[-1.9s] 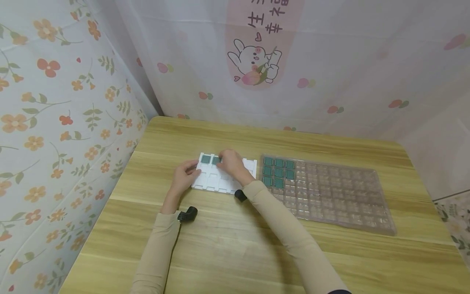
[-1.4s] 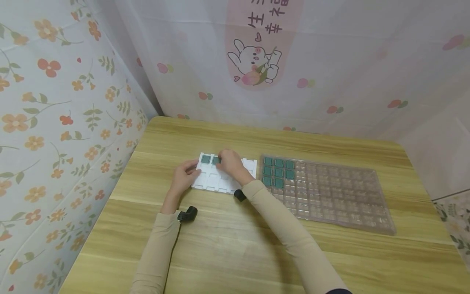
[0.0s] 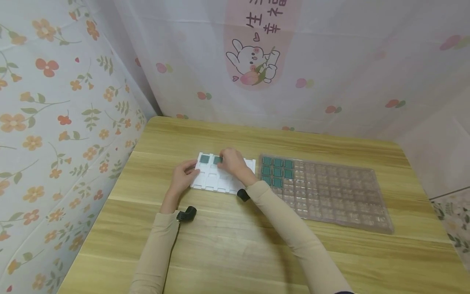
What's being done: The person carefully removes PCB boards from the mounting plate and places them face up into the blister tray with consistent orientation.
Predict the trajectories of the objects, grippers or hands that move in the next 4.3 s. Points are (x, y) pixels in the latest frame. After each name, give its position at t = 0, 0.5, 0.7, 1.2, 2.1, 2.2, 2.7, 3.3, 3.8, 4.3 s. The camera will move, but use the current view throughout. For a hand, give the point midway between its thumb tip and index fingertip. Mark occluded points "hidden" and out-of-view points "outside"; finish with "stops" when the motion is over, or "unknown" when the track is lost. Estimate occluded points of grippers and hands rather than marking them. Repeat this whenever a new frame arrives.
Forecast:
small green square PCB: (217, 161) (220, 162) (222, 163) (226, 166) (240, 170) (242, 170) (250, 172) (263, 175) (276, 178) (283, 180)
right hand: (221, 161) (224, 163) (226, 164) (230, 167) (244, 171) (246, 171) (254, 173) (266, 177) (277, 180) (287, 183)

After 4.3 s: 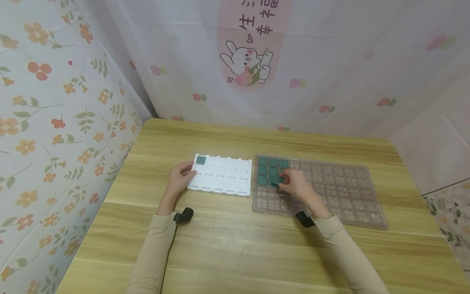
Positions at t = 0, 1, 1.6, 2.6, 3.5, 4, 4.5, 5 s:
right hand: (282, 182) (289, 184) (289, 185) (290, 183) (287, 182) (279, 180) (274, 178) (267, 175)

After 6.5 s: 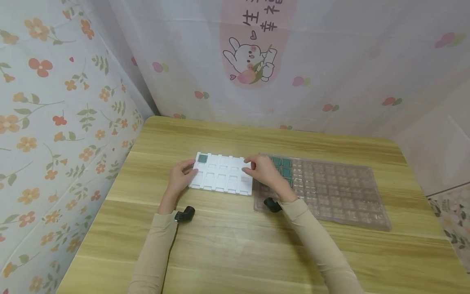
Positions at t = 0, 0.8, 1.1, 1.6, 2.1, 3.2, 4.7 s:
right hand: (246, 166) (229, 161) (225, 160) (218, 160) (211, 158) (207, 158) (207, 161)

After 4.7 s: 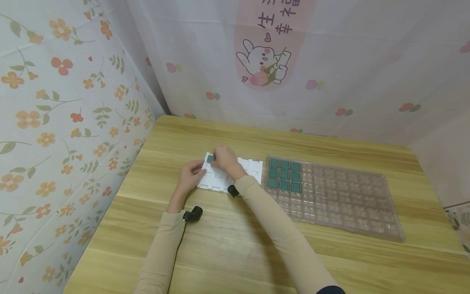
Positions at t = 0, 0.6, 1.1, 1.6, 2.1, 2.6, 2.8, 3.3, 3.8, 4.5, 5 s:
small green square PCB: (211, 159) (212, 159) (215, 159) (221, 162) (226, 163) (229, 166) (232, 168) (237, 171) (244, 175) (255, 180) (266, 183)
right hand: (216, 162) (216, 161) (218, 161) (225, 162) (230, 164) (233, 167) (235, 169) (241, 172) (247, 176) (259, 182) (269, 185)

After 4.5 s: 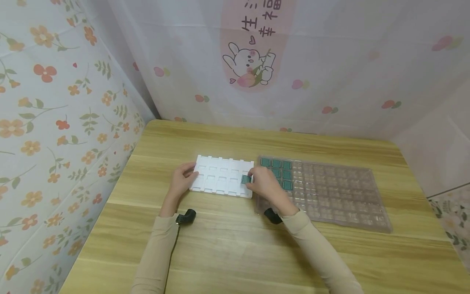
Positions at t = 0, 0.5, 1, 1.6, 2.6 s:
small green square PCB: (246, 180) (257, 183) (266, 187) (273, 192) (275, 193)
right hand: (250, 181) (260, 184) (271, 190) (278, 194) (281, 194)

